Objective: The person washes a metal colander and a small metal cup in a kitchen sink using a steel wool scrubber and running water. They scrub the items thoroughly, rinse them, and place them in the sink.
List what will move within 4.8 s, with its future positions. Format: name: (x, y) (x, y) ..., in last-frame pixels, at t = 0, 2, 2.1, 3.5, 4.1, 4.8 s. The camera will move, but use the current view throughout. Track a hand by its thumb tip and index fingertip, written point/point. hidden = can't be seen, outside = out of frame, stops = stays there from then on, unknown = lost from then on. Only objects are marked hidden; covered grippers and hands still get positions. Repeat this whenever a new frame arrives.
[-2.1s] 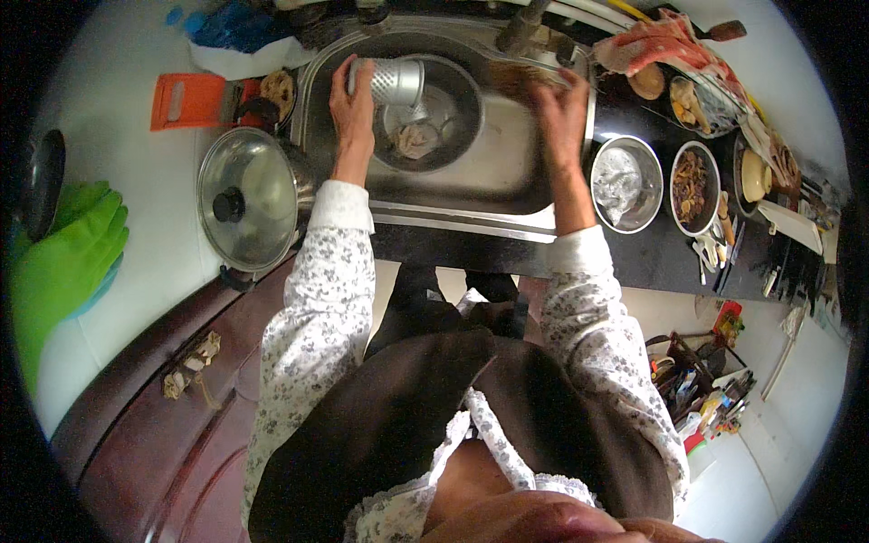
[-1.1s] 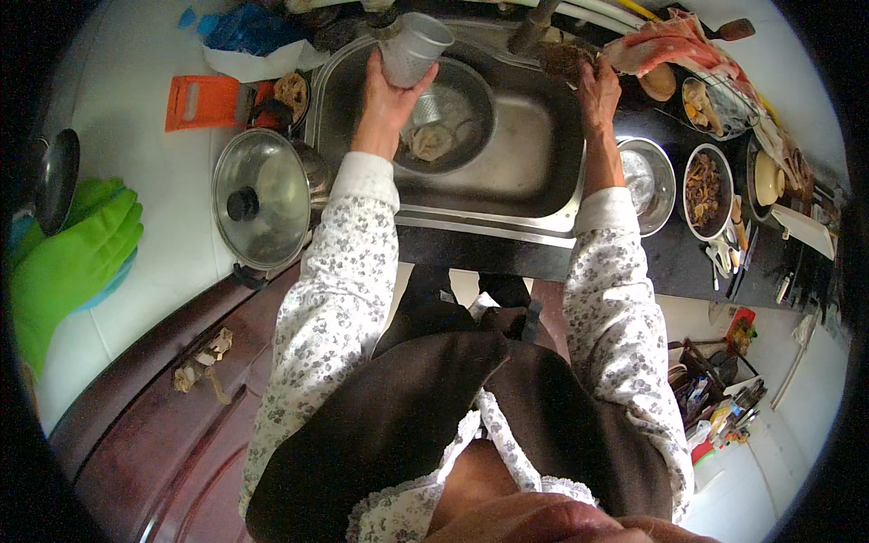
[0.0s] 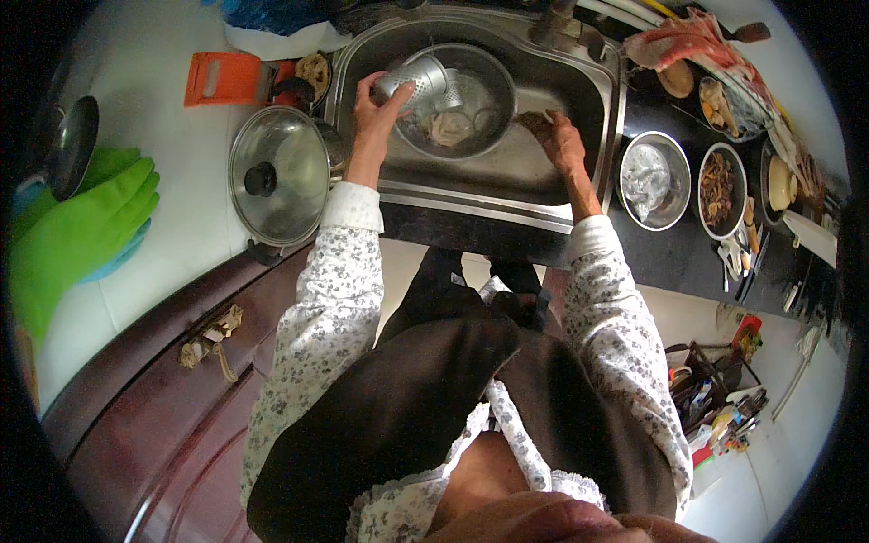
perforated metal cup: (411, 81) (527, 129) (527, 119) hidden (675, 241) (689, 266)
left hand: (412, 84)/(389, 74) (399, 139)/(387, 122) (397, 140)/(386, 123) (415, 140)/(405, 124) (428, 127)/(421, 112) (411, 137)/(404, 125)
right hand: (535, 124)/(546, 112) (523, 150)/(556, 108) (532, 142)/(567, 99) (517, 158)/(543, 119) (707, 273)/(693, 222) (687, 258)/(723, 271)

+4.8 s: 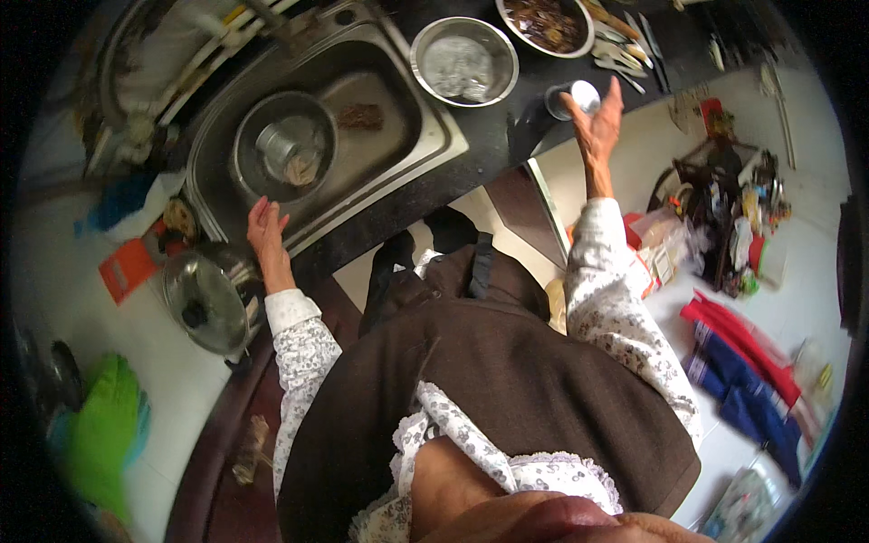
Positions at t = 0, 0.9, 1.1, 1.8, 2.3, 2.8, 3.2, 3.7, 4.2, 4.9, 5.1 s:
perforated metal cup: (277, 144) (277, 144) (277, 142) (269, 166) (272, 166) (260, 164) (266, 163) (269, 166) (243, 183) (239, 183) (236, 187)
left hand: (275, 201)/(267, 196) (285, 183)/(277, 181) (290, 178)/(282, 176) (264, 163)/(269, 168) (258, 168)/(268, 171) (243, 166)/(256, 155) (242, 157)/(254, 154) (242, 157)/(254, 149) (220, 189)/(235, 169) (217, 191)/(239, 163) (214, 200)/(231, 171)
right hand: (563, 98)/(608, 80) (297, 143)/(306, 113) (287, 156)/(292, 118) (297, 145)/(292, 135) (274, 141)/(275, 140) (288, 197)/(270, 183) (301, 190)/(276, 175) (305, 182)/(269, 182) (284, 171)/(260, 156) (284, 197)/(258, 193) (266, 192)/(244, 180)

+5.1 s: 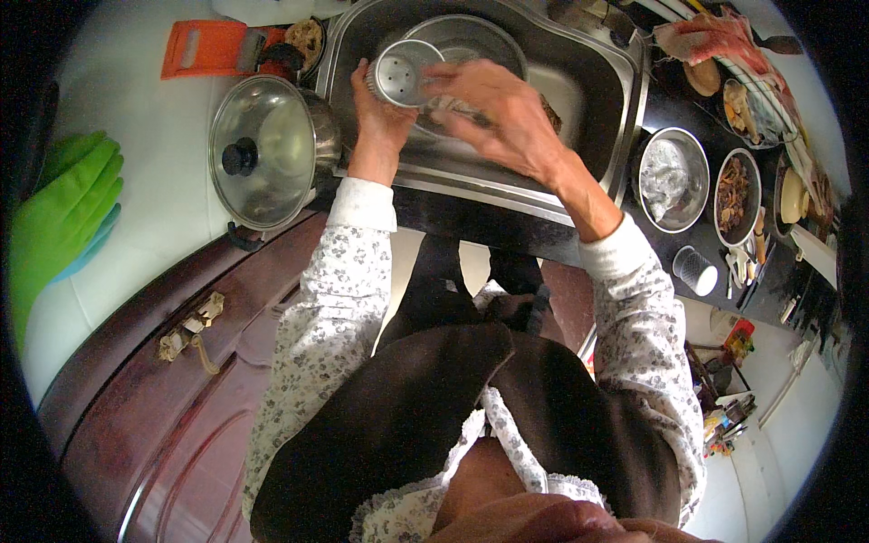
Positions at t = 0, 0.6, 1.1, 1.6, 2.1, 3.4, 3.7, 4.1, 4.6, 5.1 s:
perforated metal cup: (403, 75) (430, 85) (409, 70) (431, 82) (449, 92) (449, 98) (447, 94) (450, 91) (449, 94) (453, 98)
left hand: (359, 63)/(399, 51) (383, 60)/(420, 56) (356, 57)/(397, 43) (380, 52)/(424, 39) (398, 53)/(440, 49) (402, 62)/(438, 62) stops
right hand: (447, 116)/(437, 83) (459, 72)/(456, 52) (482, 87)/(476, 64) (429, 139)/(438, 108) (437, 154)/(446, 107) (441, 148)/(436, 106) (441, 151)/(433, 102) (437, 144)/(434, 96) (435, 147)/(436, 104) (439, 150)/(435, 106)

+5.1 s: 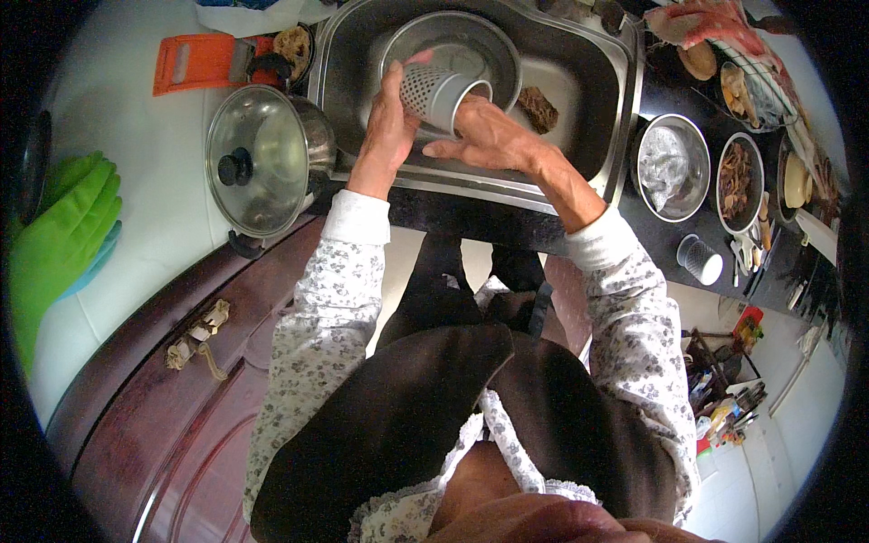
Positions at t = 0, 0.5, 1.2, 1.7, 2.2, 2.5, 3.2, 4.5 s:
perforated metal cup: (443, 98) (406, 75) (406, 80) (431, 87) (431, 94) (438, 84) (432, 96) (403, 86)
left hand: (391, 63)/(430, 56) (365, 64)/(401, 54) (370, 58)/(403, 46) (372, 55)/(419, 44) (385, 59)/(428, 57) (381, 51)/(425, 43) (393, 54)/(447, 63) (367, 57)/(404, 49)
right hand: (431, 152)/(424, 107) (448, 113)/(444, 87) (480, 109)/(471, 90) (443, 108)/(423, 97) (452, 116)/(437, 110) (448, 108)/(431, 98) (449, 123)/(436, 116) (499, 120)/(481, 104)

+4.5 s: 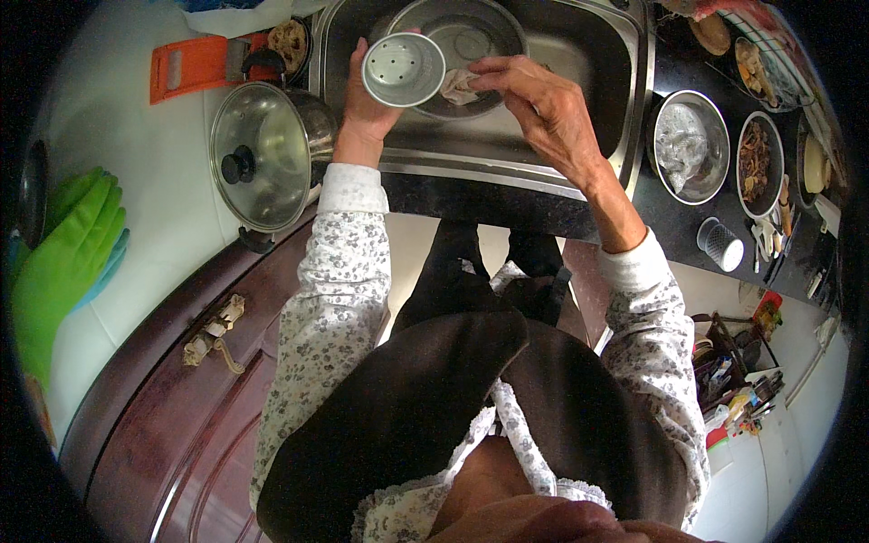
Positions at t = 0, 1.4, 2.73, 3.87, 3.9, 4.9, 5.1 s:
perforated metal cup: (402, 69) (438, 76) (440, 72) (441, 72) (440, 72) (396, 53) (399, 51)
left hand: (362, 43)/(399, 32) (386, 42)/(436, 39) (387, 46)/(434, 40) (383, 50)/(431, 45) (382, 50)/(431, 44) (356, 45)/(396, 29) (351, 47)/(394, 38)
right hand: (501, 97)/(480, 82) (459, 97)/(445, 87) (464, 99)/(445, 93) (456, 98)/(434, 90) (458, 98)/(434, 90) (486, 78)/(453, 50) (451, 84)/(424, 60)

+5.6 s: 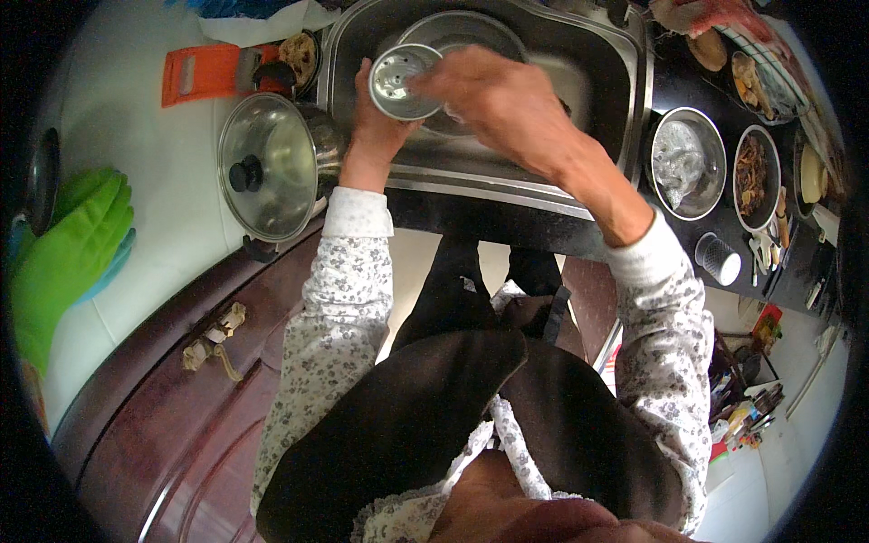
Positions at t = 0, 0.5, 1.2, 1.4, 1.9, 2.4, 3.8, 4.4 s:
perforated metal cup: (406, 81) (402, 87) (387, 100) (389, 99) (407, 94) (421, 93) (419, 97) (404, 86)
left hand: (358, 65)/(409, 56) (355, 69)/(394, 59) (342, 90)/(383, 75) (353, 88)/(387, 77) (376, 79)/(406, 69) (381, 76)/(421, 75) (378, 76)/(415, 73) (374, 76)/(409, 64)
right hand: (454, 97)/(432, 86) (563, 79)/(561, 63) (488, 106)/(477, 90) (481, 91)/(474, 75) (438, 115)/(406, 99) (424, 119)/(429, 118) (436, 131)/(425, 123) (460, 129)/(430, 107)

